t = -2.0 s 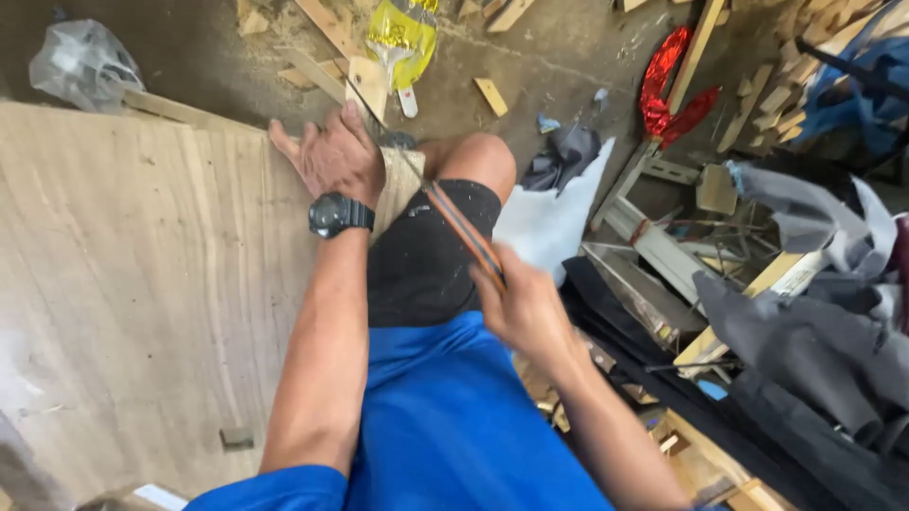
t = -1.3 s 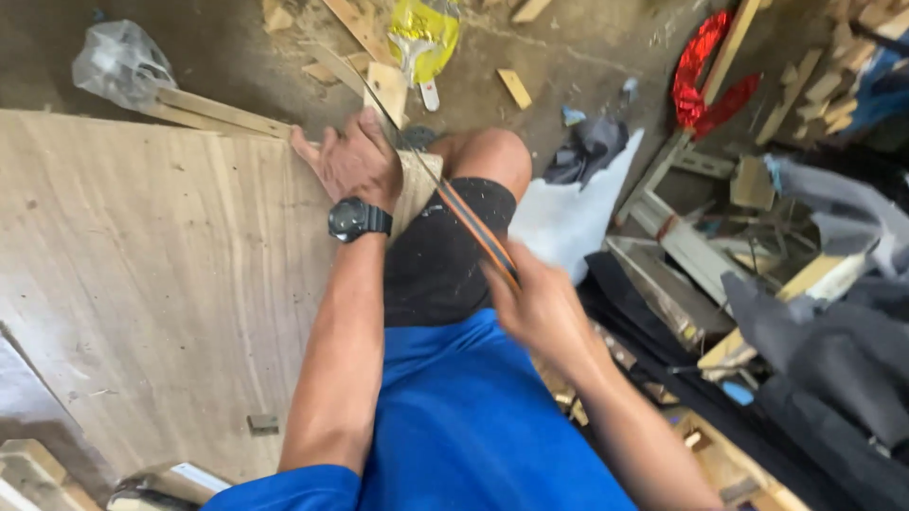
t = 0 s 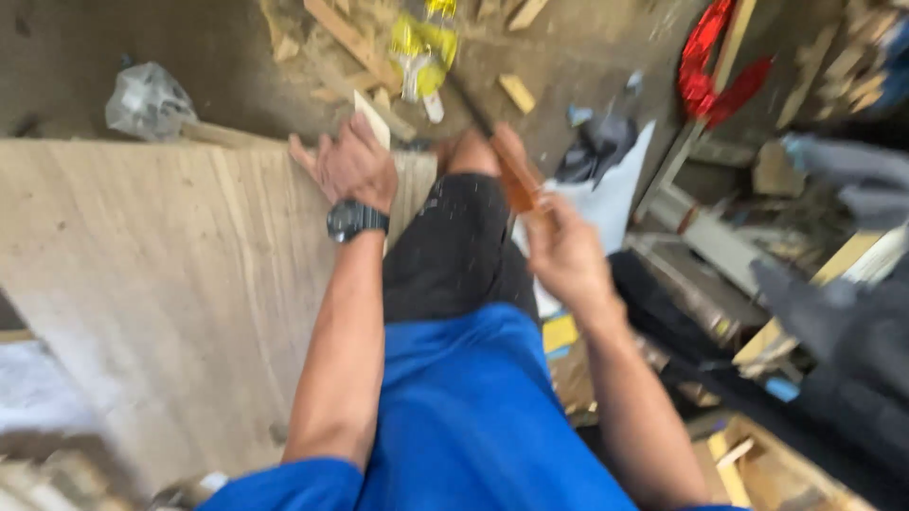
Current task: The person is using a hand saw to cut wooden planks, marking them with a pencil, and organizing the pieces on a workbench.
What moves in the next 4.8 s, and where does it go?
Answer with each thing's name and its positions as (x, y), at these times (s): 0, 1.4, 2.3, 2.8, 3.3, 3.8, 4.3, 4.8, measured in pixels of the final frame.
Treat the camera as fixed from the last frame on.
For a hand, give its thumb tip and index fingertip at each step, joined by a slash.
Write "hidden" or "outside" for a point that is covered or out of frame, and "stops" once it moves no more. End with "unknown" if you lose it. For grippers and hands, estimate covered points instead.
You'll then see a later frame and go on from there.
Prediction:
hand saw with orange handle: (490, 138) (580, 306) (576, 282) (599, 282) (583, 294) (598, 294) (597, 301) (600, 293)
pale wooden plank with angled end: (374, 131) (388, 204) (293, 265) outside outside (146, 296) (172, 285) (197, 265)
left hand: (357, 113)/(357, 126) (407, 235)/(385, 250) (348, 370)/(311, 357) outside outside (89, 311)/(124, 317) (295, 236)/(240, 220) (302, 206)/(291, 170)
right hand: (526, 219)/(534, 206) (574, 336)/(565, 336) (566, 270)/(563, 265) (555, 222)/(553, 211) (619, 228)/(614, 224) (583, 296)/(584, 292) (608, 334)/(604, 347) (613, 323)/(607, 333)

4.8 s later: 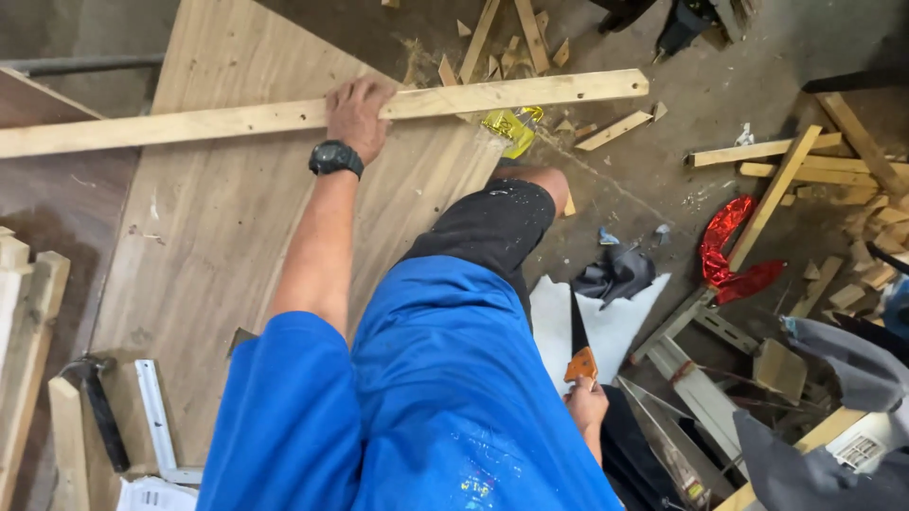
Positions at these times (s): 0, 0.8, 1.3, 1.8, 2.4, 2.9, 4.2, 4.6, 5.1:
hand saw with orange handle: (579, 341) (756, 135) (487, 70) (443, 63) (436, 64) (434, 65) (436, 66) (450, 80) (432, 64)
pale wooden plank with angled end: (291, 116) (310, 109) (328, 99) (336, 109) (342, 110) (353, 112) (336, 105) (335, 105) (335, 114)
left hand: (385, 121)/(393, 90) (412, 57)/(401, 64) (423, 53)/(405, 102) (434, 85)/(405, 111) (436, 91)/(400, 113) (435, 87)/(405, 111) (431, 79)/(407, 96) (430, 77)/(409, 89) (416, 84)/(412, 101)
right hand: (583, 374)/(574, 383) (738, 247)/(747, 258) (544, 146)/(546, 119) (495, 113)/(495, 102) (483, 108)/(481, 91) (480, 105)/(476, 88) (484, 110)/(480, 95) (500, 120)/(509, 121) (482, 110)/(482, 92)

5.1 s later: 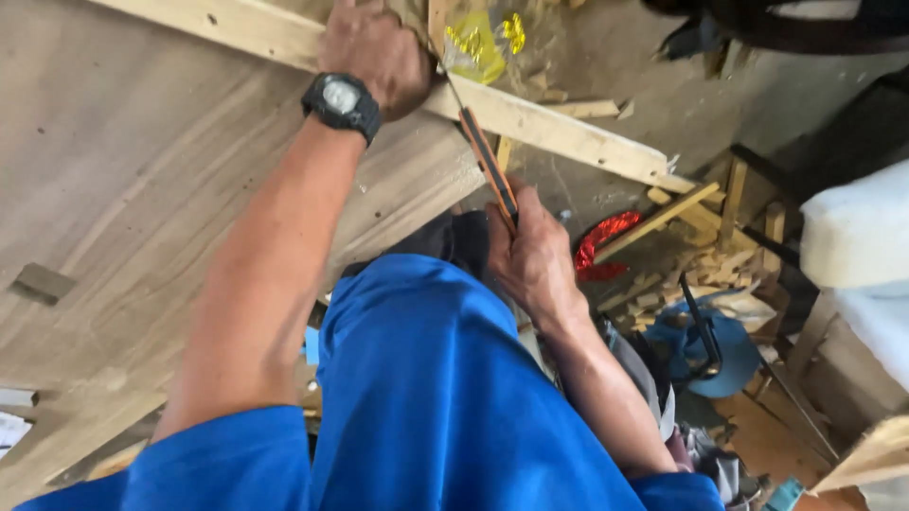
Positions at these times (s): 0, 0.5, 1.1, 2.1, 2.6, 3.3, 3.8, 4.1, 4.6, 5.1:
hand saw with orange handle: (457, 99) (453, 91) (473, 128) (510, 216) (495, 192) (445, 81) (467, 146) (500, 199) (512, 226) (490, 189)
pale wooden plank with angled end: (270, 33) (247, 26) (223, 13) (209, 12) (213, 21) (215, 16) (199, 16) (203, 11) (205, 9) (194, 10)
left hand: (414, 54)/(398, 65) (412, 57)/(388, 79) (423, 51)/(398, 64) (425, 54)/(399, 68) (420, 53)/(384, 103) (422, 55)/(392, 71) (422, 61)/(386, 110) (421, 51)/(387, 82) (424, 45)/(388, 91) (418, 50)/(384, 100)
right hand: (495, 212)/(503, 177) (489, 196)/(497, 192) (508, 247)/(507, 219) (548, 334)/(551, 301) (538, 316)/(540, 286) (482, 192)/(490, 164) (510, 260)/(511, 235) (549, 335)/(551, 301) (549, 339)/(552, 308) (530, 306)/(534, 280)

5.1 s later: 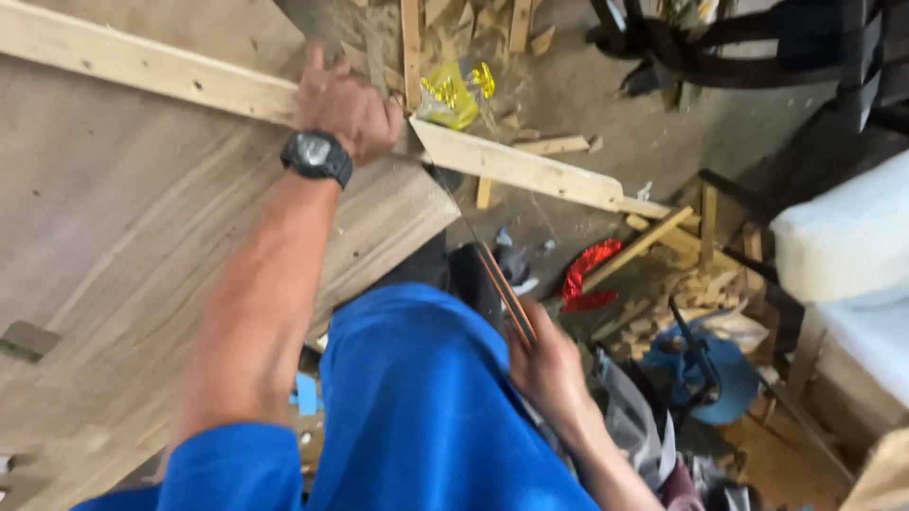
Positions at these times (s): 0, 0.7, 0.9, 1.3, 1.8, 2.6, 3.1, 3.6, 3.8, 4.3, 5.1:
hand saw with orange handle: (464, 221) (436, 164) (465, 222) (487, 255) (467, 226) (469, 230) (485, 256) (487, 267) (418, 141) (415, 141) (568, 261)
pale wooden plank with angled end: (185, 78) (192, 79) (190, 76) (192, 82) (186, 73) (185, 71) (183, 71) (186, 78) (179, 73) (180, 71) (34, 32)
left hand: (390, 101)/(361, 146) (398, 102)/(368, 111) (393, 96)/(358, 144) (391, 104)/(356, 152) (392, 93)/(358, 144) (392, 96)/(352, 128) (400, 107)/(367, 129) (402, 109)/(366, 121) (391, 104)/(363, 123) (392, 110)/(362, 124) (395, 107)/(383, 65)
right hand: (510, 330)/(513, 305) (479, 271)/(480, 242) (517, 340)/(514, 310) (529, 363)/(527, 336) (510, 339)/(512, 316) (519, 345)/(518, 313) (528, 361)/(526, 329) (532, 374)/(530, 350) (469, 239)/(473, 232) (462, 243)/(465, 225) (560, 362)/(565, 364)

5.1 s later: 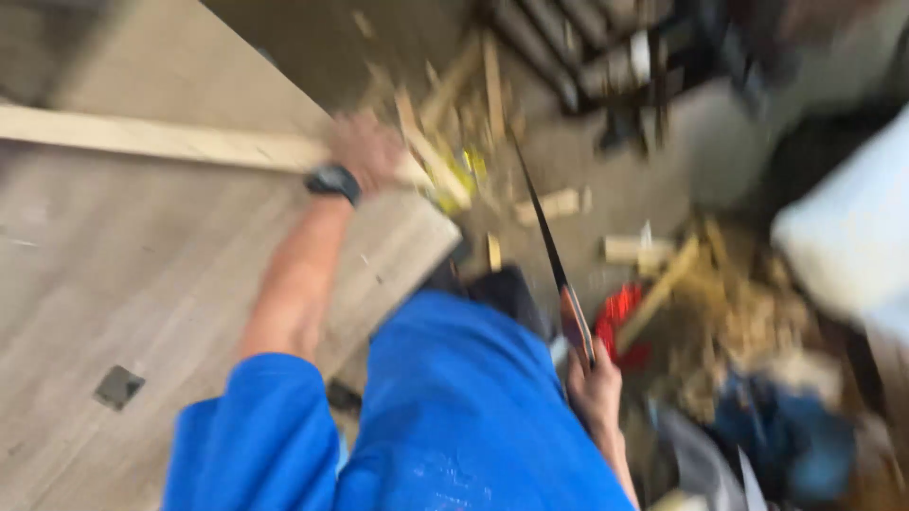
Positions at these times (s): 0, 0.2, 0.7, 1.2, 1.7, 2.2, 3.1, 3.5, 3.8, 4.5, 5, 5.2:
hand saw with orange handle: (555, 263) (562, 274) (497, 179) (280, 237) (268, 262) stops
pale wooden plank with angled end: (185, 142) (84, 163) (78, 288) outside outside outside outside outside outside outside outside outside
left hand: (400, 164)/(389, 140) (408, 221)/(413, 170) (392, 272)/(406, 272) outside outside outside outside outside outside outside outside outside
right hand: (572, 353)/(579, 358) (586, 327)/(592, 323) (546, 255)/(547, 236) (390, 298)/(369, 272) (229, 464)/(224, 476) outside outside outside outside outside outside outside/(13, 452)

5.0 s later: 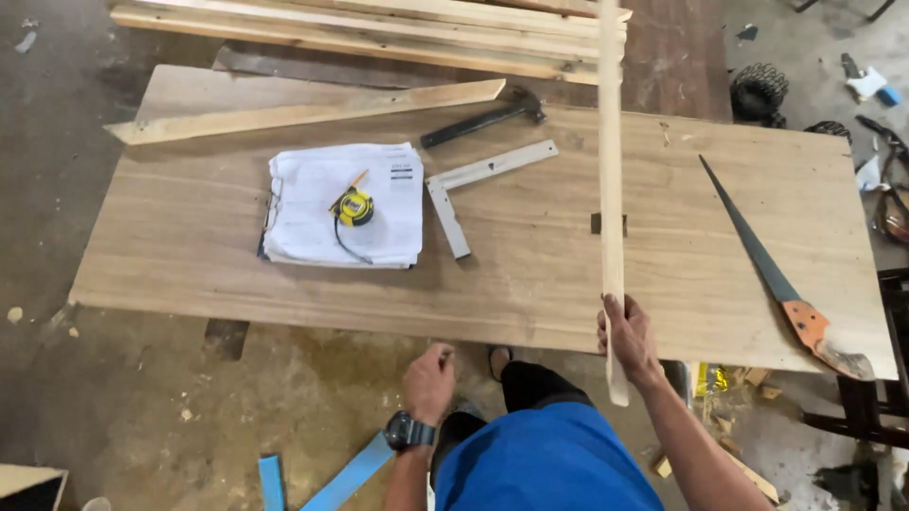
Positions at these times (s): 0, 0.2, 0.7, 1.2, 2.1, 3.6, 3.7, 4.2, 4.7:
pale wooden plank with angled end: (612, 185) (576, 81) outside outside stops
long brownish wooden plank: (355, 51) (355, 51) (355, 51) (355, 51) (433, 64) (368, 316) (378, 335) (380, 342) (391, 352)
left hand: (450, 358)/(452, 352) (427, 310)/(407, 303) (437, 308)/(398, 297) (438, 299)/(402, 290) (438, 306)/(403, 295) (304, 291)/(324, 299) (311, 307)/(336, 320) (339, 333)/(347, 336) (343, 328)/(366, 343)
right hand: (608, 295)/(603, 305) (615, 210)/(624, 214) (575, 14)/outside unknown

